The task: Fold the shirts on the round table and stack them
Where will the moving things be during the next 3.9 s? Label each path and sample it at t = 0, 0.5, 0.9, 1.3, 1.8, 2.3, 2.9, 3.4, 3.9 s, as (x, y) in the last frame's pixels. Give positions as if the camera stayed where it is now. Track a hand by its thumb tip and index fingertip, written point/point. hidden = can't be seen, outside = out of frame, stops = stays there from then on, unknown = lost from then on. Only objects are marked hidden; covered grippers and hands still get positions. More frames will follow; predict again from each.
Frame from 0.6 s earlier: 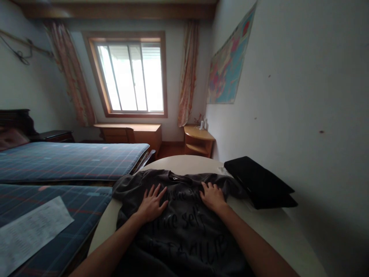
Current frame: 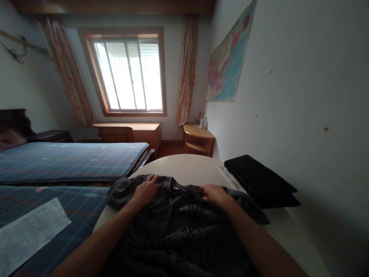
dark grey T-shirt with black lettering: (182, 227) (179, 224) (179, 218) (181, 220) (180, 223) (180, 207) (176, 211) (176, 219) (178, 217)
left hand: (156, 185)/(159, 177) (149, 172)/(149, 171) (165, 183)/(159, 172) (166, 191)/(162, 181) (173, 197)/(166, 186) (178, 180)/(170, 172) (203, 259)/(214, 232) outside/(230, 274) (197, 272)/(207, 236)
right hand: (204, 199)/(200, 193) (202, 180)/(201, 179) (194, 184)/(195, 177) (205, 185)/(205, 183) (197, 218)/(198, 202) (193, 192)/(197, 183) (203, 190)/(201, 191) (210, 205)/(207, 197) (225, 242)/(218, 228)

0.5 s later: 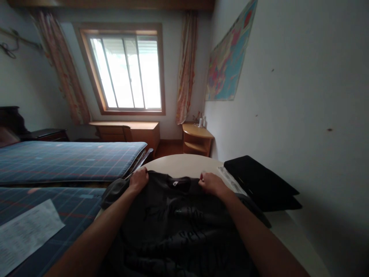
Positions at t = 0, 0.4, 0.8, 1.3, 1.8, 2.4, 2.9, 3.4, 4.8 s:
dark grey T-shirt with black lettering: (178, 227) (178, 221) (179, 223) (179, 227) (178, 209) (174, 214) (174, 223) (177, 222) (173, 239)
left hand: (147, 173)/(146, 172) (163, 184)/(157, 173) (164, 193)/(160, 183) (172, 199)/(164, 188) (176, 181)/(168, 173) (202, 267)/(213, 237) outside outside/(206, 241) outside
right hand: (201, 181)/(200, 180) (193, 185)/(194, 178) (204, 186)/(204, 184) (195, 222)/(197, 204) (192, 193)/(196, 184) (202, 192)/(200, 193) (210, 208)/(206, 199) (226, 248)/(218, 232) outside

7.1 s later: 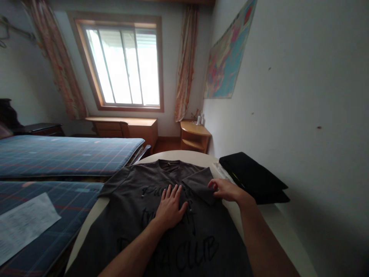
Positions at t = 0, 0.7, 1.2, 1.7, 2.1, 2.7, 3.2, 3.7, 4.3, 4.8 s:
dark grey T-shirt with black lettering: (164, 217) (164, 217) (164, 217) (164, 217) (164, 217) (163, 219) (165, 221) (165, 222) (164, 224) (154, 224)
right hand: (216, 195)/(209, 189) (215, 173)/(215, 172) (211, 185)/(215, 185) (196, 188)/(201, 185) (194, 179)/(194, 179) (204, 181)/(199, 178) (221, 201)/(220, 197) (227, 201)/(219, 190) (212, 193)/(210, 184) (203, 240)/(202, 229)

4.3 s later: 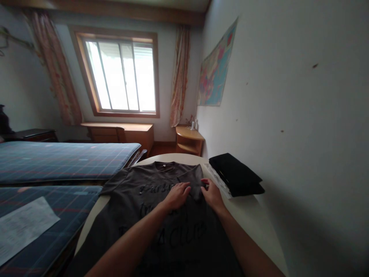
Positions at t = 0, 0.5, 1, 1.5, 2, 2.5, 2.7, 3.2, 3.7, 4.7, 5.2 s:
dark grey T-shirt with black lettering: (160, 215) (151, 216) (147, 216) (147, 215) (148, 210) (163, 201) (168, 200) (176, 202) (168, 209) (167, 209) (165, 207)
left hand: (189, 188)/(191, 184) (183, 187)/(184, 183) (173, 179)/(176, 169) (168, 186)/(175, 178) (181, 182)/(187, 185) (191, 173)/(195, 174) (198, 175)/(202, 171) (199, 205)/(202, 200) (192, 239)/(200, 234) outside (141, 174)/(141, 169)
right hand: (202, 187)/(200, 181) (193, 225)/(193, 216) (176, 230)/(174, 212) (173, 233)/(172, 243) (186, 220)/(188, 221) (201, 205)/(202, 207) (209, 200)/(210, 203) (209, 213)/(216, 224) outside/(205, 250) (188, 226)/(185, 207) (173, 193)/(176, 189)

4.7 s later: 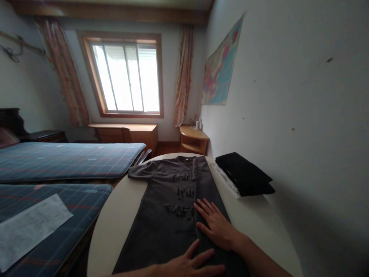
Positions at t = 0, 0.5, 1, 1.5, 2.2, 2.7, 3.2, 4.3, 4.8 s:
dark grey T-shirt with black lettering: (176, 208) (173, 206) (176, 203) (179, 202) (180, 200) (180, 198) (180, 196) (180, 196) (181, 202)
left hand: outside (149, 173)/(149, 169) (137, 168)/(136, 166) (166, 184)/(171, 182) (154, 181)/(157, 180) (155, 190)/(162, 186) (156, 192)/(161, 193) (155, 185)/(158, 184) (154, 182)/(156, 179)
right hand: (197, 225)/(193, 206) (181, 192)/(183, 188) (182, 192)/(182, 189) (182, 193)/(182, 189) (177, 171)/(176, 168) (175, 165)/(176, 169) (167, 163)/(169, 163) (174, 164)/(175, 160) (168, 187)/(170, 180)

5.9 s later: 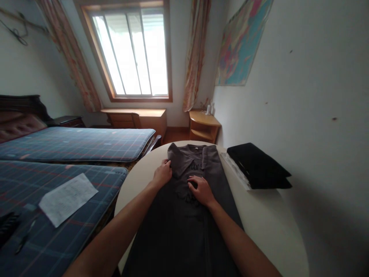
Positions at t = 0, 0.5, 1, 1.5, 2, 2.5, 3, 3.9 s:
dark grey T-shirt with black lettering: (187, 199) (193, 200) (196, 202) (202, 205) (203, 206) (204, 209) (204, 210) (203, 207)
left hand: (171, 169)/(172, 162) (178, 198)/(179, 185) (179, 204)/(183, 195) (190, 237)/(200, 213) (199, 226)/(206, 214) (195, 206)/(196, 193) (185, 183)/(186, 175) (199, 190)/(207, 186)
right hand: (189, 183)/(187, 180) (193, 181)/(190, 178) (187, 171)/(185, 168) (199, 169)/(196, 165) (199, 177)/(198, 171) outside/(209, 258) outside outside

